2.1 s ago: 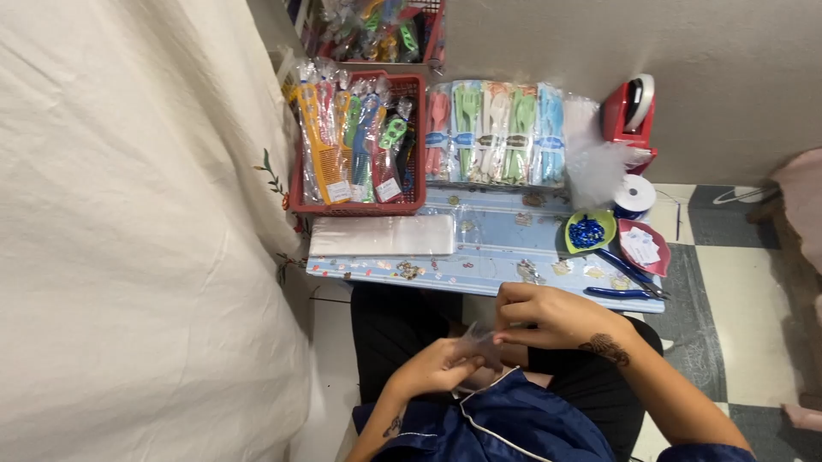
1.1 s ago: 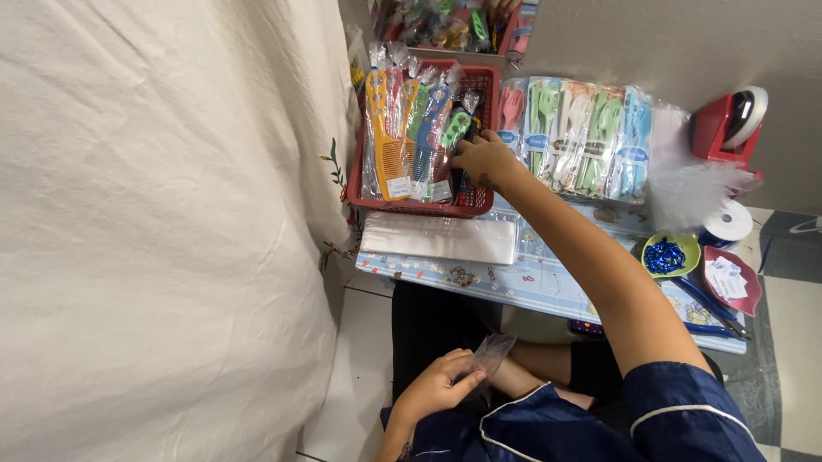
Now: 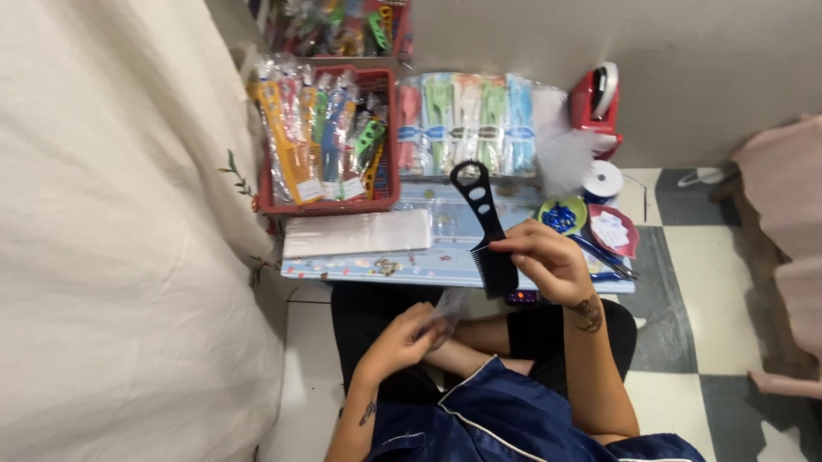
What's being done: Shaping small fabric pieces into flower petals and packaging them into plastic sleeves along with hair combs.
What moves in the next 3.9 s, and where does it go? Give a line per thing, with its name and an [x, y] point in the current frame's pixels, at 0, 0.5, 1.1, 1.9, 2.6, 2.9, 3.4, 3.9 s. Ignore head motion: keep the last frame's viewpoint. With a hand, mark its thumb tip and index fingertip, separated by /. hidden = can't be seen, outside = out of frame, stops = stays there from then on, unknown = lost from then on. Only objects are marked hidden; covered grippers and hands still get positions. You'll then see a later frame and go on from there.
clear plastic sleeve: [443, 316] [472, 311] [483, 309] [488, 340] [491, 319] [474, 301] [472, 273] [472, 273]
black comb: [487, 231] [612, 225] [652, 274] [548, 250] [497, 334] [475, 308] [474, 270] [473, 269]
left hand: [435, 334]/[445, 331] [477, 322]/[476, 328] [487, 322]/[481, 330] [495, 320]/[506, 321] [504, 331]/[498, 319] [491, 304]/[486, 295] [488, 259]/[485, 250] [485, 258]/[484, 250]
right hand: [516, 262]/[497, 249] [652, 245]/[574, 211] [650, 288]/[611, 277] [535, 265]/[503, 261] [509, 276]/[501, 239] [566, 253]/[558, 221] [605, 239]/[608, 207] [618, 227]/[616, 208]

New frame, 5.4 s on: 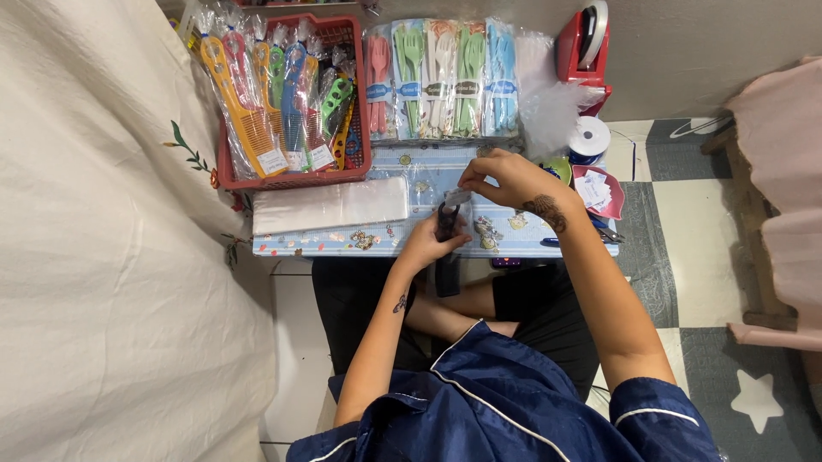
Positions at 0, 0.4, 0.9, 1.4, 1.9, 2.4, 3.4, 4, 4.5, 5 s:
clear plastic sleeve: [448, 244] [446, 243] [459, 253] [454, 257] [457, 266] [452, 270] [460, 257] [461, 263] [459, 267] [429, 272]
black comb: [447, 249] [445, 247] [461, 253] [453, 257] [455, 268] [451, 271] [457, 259] [457, 266] [456, 270] [425, 276]
small white paper label: [459, 198] [462, 205] [460, 295] [458, 300] [462, 312] [454, 316] [467, 302] [471, 306] [465, 312] [425, 313]
left hand: [468, 242]/[461, 227] [472, 241]/[456, 225] [453, 216]/[456, 215] [445, 212]/[449, 212] [452, 218]/[451, 217] [455, 218]/[452, 219] [448, 212]/[448, 209] [456, 221]/[451, 219] [462, 222]/[452, 226] [460, 229]/[449, 229]
right hand: [470, 188]/[470, 184] [469, 189]/[466, 189] [463, 198]/[459, 195] [464, 209]/[463, 205] [461, 219]/[464, 216] [458, 224]/[461, 218] [467, 213]/[469, 212] [459, 220]/[462, 217] [459, 224]/[458, 217] [470, 211]/[465, 188]

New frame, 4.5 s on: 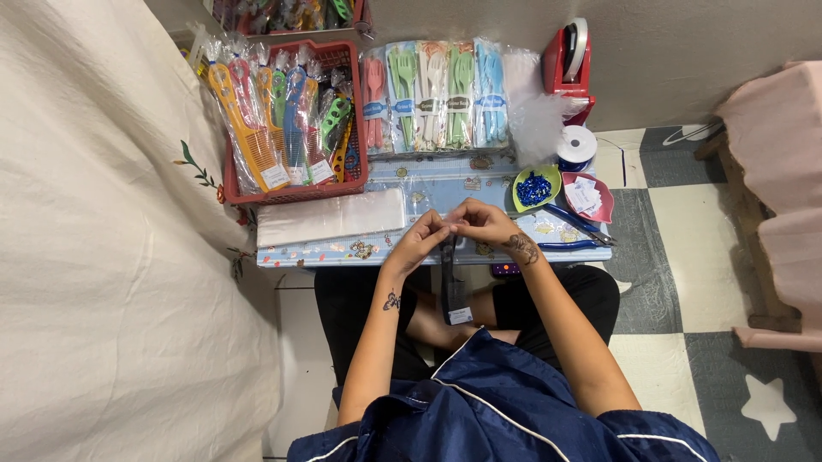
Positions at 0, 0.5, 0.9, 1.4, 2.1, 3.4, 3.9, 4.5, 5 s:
clear plastic sleeve: [452, 272] [423, 278] [420, 282] [424, 281] stops
black comb: [450, 275] [420, 282] [417, 283] [422, 282] stops
small white paper label: [460, 316] [421, 318] [411, 318] [411, 317] [412, 325] [409, 323] [412, 323] [413, 324] [422, 323]
left hand: [453, 228]/[444, 233] [452, 236]/[442, 236] [457, 240]/[447, 230] [462, 248]/[449, 237] [452, 232]/[441, 235] stops
right hand: [450, 231]/[450, 223] [461, 218]/[456, 196] [454, 231]/[458, 226] [461, 229]/[464, 220] [455, 244]/[444, 211] [456, 226]/[456, 218] [502, 194]/[500, 187] [530, 191]/[533, 185] [544, 183]/[543, 183]

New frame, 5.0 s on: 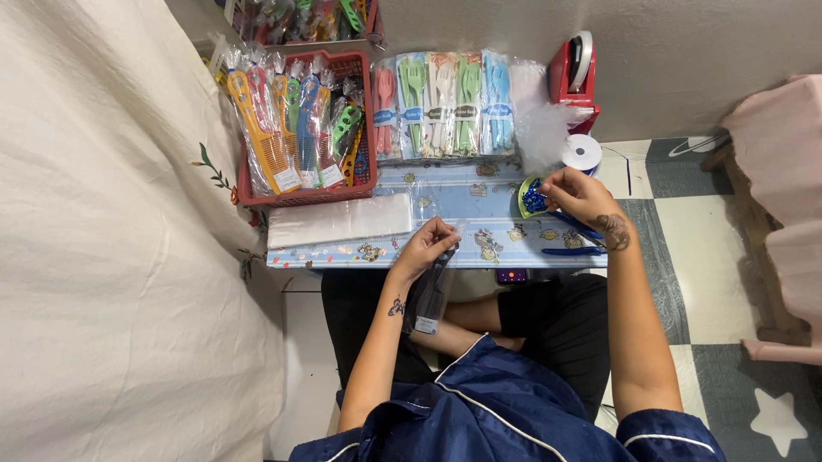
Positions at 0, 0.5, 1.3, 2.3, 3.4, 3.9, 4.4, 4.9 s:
clear plastic sleeve: [433, 285] [436, 290] [431, 293] [454, 297] [430, 289] [428, 291] [422, 292] [418, 290]
black comb: [429, 286] [434, 289] [429, 292] [452, 295] [427, 289] [426, 291] [420, 292] [416, 290]
small white paper label: [426, 325] [433, 322] [426, 325] [454, 336] [421, 320] [414, 321] [408, 325] [403, 324]
blue twist tie: [541, 194] [454, 242] [455, 241] [460, 245] [458, 237] [460, 239] [458, 237] hidden
right hand: [548, 188]/[547, 188] [463, 240]/[465, 238] [464, 238]/[463, 229] [466, 254]/[466, 248] [467, 243]/[466, 239] [465, 238]/[462, 234] [466, 241]/[460, 231] [463, 244]/[465, 245]

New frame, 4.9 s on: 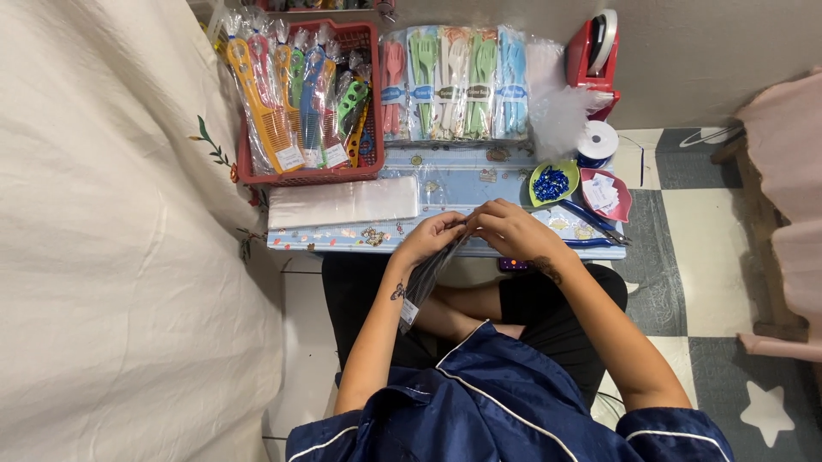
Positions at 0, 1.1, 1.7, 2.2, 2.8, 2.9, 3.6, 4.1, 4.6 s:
clear plastic sleeve: [425, 277] [427, 273] [433, 292] [431, 290] [435, 297] [434, 295] [446, 309] [453, 280] [435, 308]
black comb: [423, 277] [425, 274] [430, 292] [429, 291] [433, 297] [432, 296] [445, 310] [435, 303] [434, 309]
small white paper label: [408, 311] [409, 308] [420, 325] [422, 314] [419, 335] [412, 338] hidden hidden hidden
blue twist tie: hidden [470, 227] hidden hidden [469, 231] [467, 233] [479, 259] [476, 255] [472, 251]
left hand: [464, 229]/[472, 223] [463, 231]/[466, 226] [464, 231]/[462, 231] [471, 238]/[466, 236] [468, 237]/[466, 235] [462, 240]/[462, 236] [477, 268]/[472, 256] [476, 262]/[477, 257] [462, 251]/[468, 253]
right hand: [475, 232]/[477, 233] [475, 230]/[477, 228] [470, 220]/[471, 214] [473, 222]/[473, 218] [476, 232]/[471, 220] [488, 237]/[472, 222] [493, 253]/[491, 247] [493, 251]/[493, 247] [482, 255]/[485, 247]

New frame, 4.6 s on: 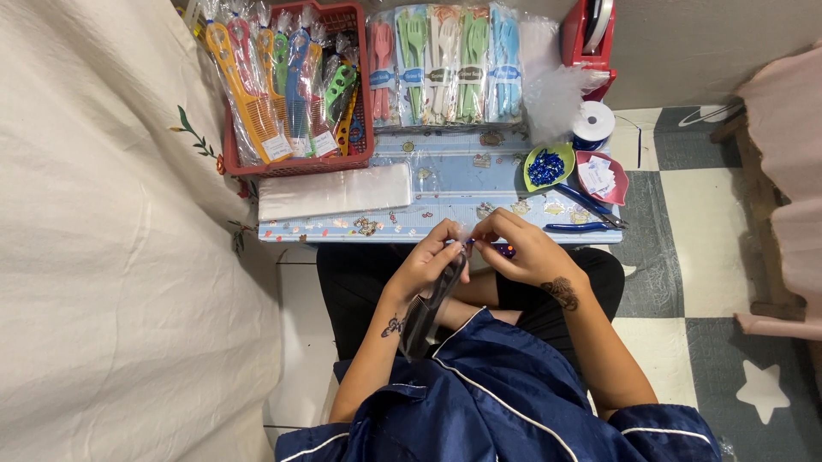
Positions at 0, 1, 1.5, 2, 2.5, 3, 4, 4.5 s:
clear plastic sleeve: [430, 302] [439, 298] [436, 295] [440, 283] [443, 294] [446, 291] [455, 305] [451, 303]
black comb: [429, 303] [438, 299] [435, 297] [438, 286] [440, 296] [444, 293] [454, 308] [450, 306]
blue twist tie: [467, 243] [471, 246] [472, 251] [472, 257] [472, 262] [481, 249] stops
left hand: [457, 242]/[463, 244] [466, 248]/[465, 243] [468, 250]/[466, 245] [468, 248]/[472, 240] [470, 251]/[470, 257] [479, 260]/[478, 246] [474, 252]/[465, 258] [478, 245]/[476, 236]
right hand: [478, 247]/[480, 238] [482, 244]/[483, 244] [483, 256]/[486, 258] [481, 259]/[485, 258] [494, 254]/[479, 223] [489, 242]/[485, 240] [485, 253]/[485, 254] [488, 251]/[487, 249]

